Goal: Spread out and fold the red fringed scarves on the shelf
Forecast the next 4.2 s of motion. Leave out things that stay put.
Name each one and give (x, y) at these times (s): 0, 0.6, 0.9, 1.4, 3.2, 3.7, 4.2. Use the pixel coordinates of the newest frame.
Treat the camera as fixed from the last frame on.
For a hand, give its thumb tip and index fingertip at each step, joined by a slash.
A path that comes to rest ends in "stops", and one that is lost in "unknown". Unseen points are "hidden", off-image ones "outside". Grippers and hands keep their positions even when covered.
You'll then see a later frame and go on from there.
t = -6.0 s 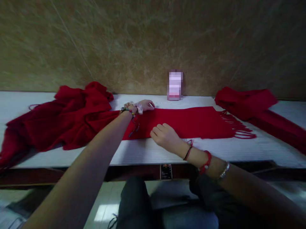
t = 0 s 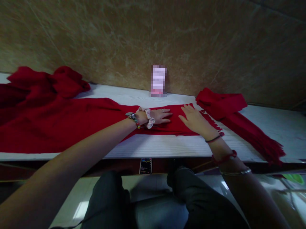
red fringed scarf: (131, 111) (131, 122) (133, 115) (136, 112) (138, 117) stops
left hand: (168, 120)/(171, 115) (125, 120)/(126, 108) (130, 110)/(130, 98) (135, 105)/(137, 95) (137, 110)/(143, 107) unknown
right hand: (180, 117)/(181, 109) (175, 119)/(175, 112) (178, 117)/(179, 111) (173, 110)/(174, 108) (159, 116)/(156, 116) (157, 124)/(149, 124) (164, 129)/(157, 125)

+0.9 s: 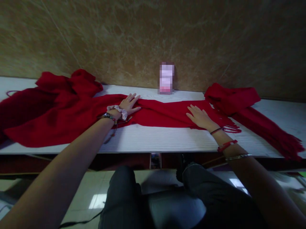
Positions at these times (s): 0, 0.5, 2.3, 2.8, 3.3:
red fringed scarf: (143, 113) (146, 110) (148, 114) stops
left hand: (140, 108)/(139, 97) (145, 103)/(146, 93) (147, 108)/(153, 104) unknown
right hand: (187, 114)/(187, 108) (182, 107)/(182, 105) (169, 113)/(166, 113) (168, 121)/(159, 121) (174, 125)/(167, 121)

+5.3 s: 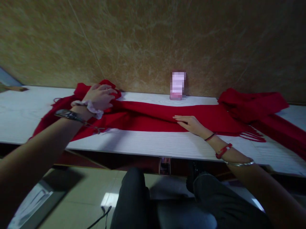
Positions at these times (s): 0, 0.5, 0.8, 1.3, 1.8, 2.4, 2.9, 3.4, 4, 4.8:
left hand: (113, 105)/(116, 100) (109, 118)/(110, 118) (101, 115)/(103, 116) (129, 127)/(141, 119) (135, 130)/(143, 125) (156, 127)/(159, 118) (152, 124)/(153, 116) (163, 125)/(167, 120) (180, 132)/(186, 124) (175, 123)/(171, 113)
right hand: (177, 123)/(171, 121) (177, 128)/(170, 127) (178, 128)/(171, 128) (176, 131)/(170, 130) (178, 132)/(172, 131) (174, 133)/(168, 123) (176, 131)/(169, 125) (188, 118)/(188, 112) (192, 120)/(190, 113) (186, 117)/(184, 110)

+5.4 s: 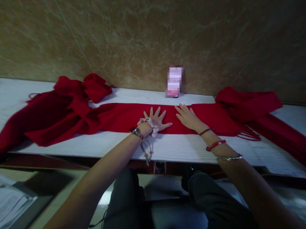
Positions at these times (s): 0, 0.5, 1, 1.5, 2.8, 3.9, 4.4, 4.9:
left hand: (171, 123)/(166, 111) (170, 116)/(167, 108) (152, 112)/(148, 105) (140, 110)/(136, 104) (168, 116)/(166, 110) (184, 116)/(179, 107) (163, 111)/(160, 106) (151, 110)/(148, 103)

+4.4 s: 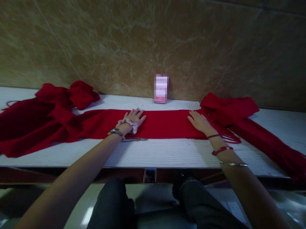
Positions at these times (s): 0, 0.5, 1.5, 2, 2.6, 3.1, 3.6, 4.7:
red fringed scarf: (139, 125) (139, 125) (139, 125) (139, 125) (135, 124) (134, 124) (129, 124) (127, 125)
left hand: (150, 117)/(148, 112) (138, 116)/(135, 109) (128, 127)/(127, 119) (137, 115)/(136, 107) (132, 112)/(133, 108) (121, 111)/(124, 108) (120, 110)/(123, 106) (130, 113)/(133, 110)
right hand: (188, 117)/(188, 113) (189, 117)/(189, 112) (177, 124)/(173, 119) (158, 119)/(157, 112) (151, 117)/(152, 112) (160, 115)/(156, 110) (147, 120)/(144, 114) (152, 121)/(151, 118)

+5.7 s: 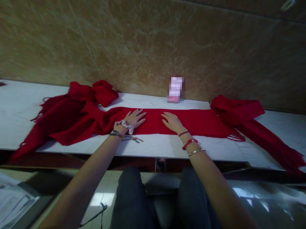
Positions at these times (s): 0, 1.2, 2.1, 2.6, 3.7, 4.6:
left hand: (143, 118)/(145, 113) (136, 125)/(136, 118) unknown
right hand: (163, 119)/(161, 115) (159, 129)/(157, 121) (162, 127)/(159, 119) (156, 125)/(154, 117) (158, 124)/(156, 117) (164, 124)/(162, 117)

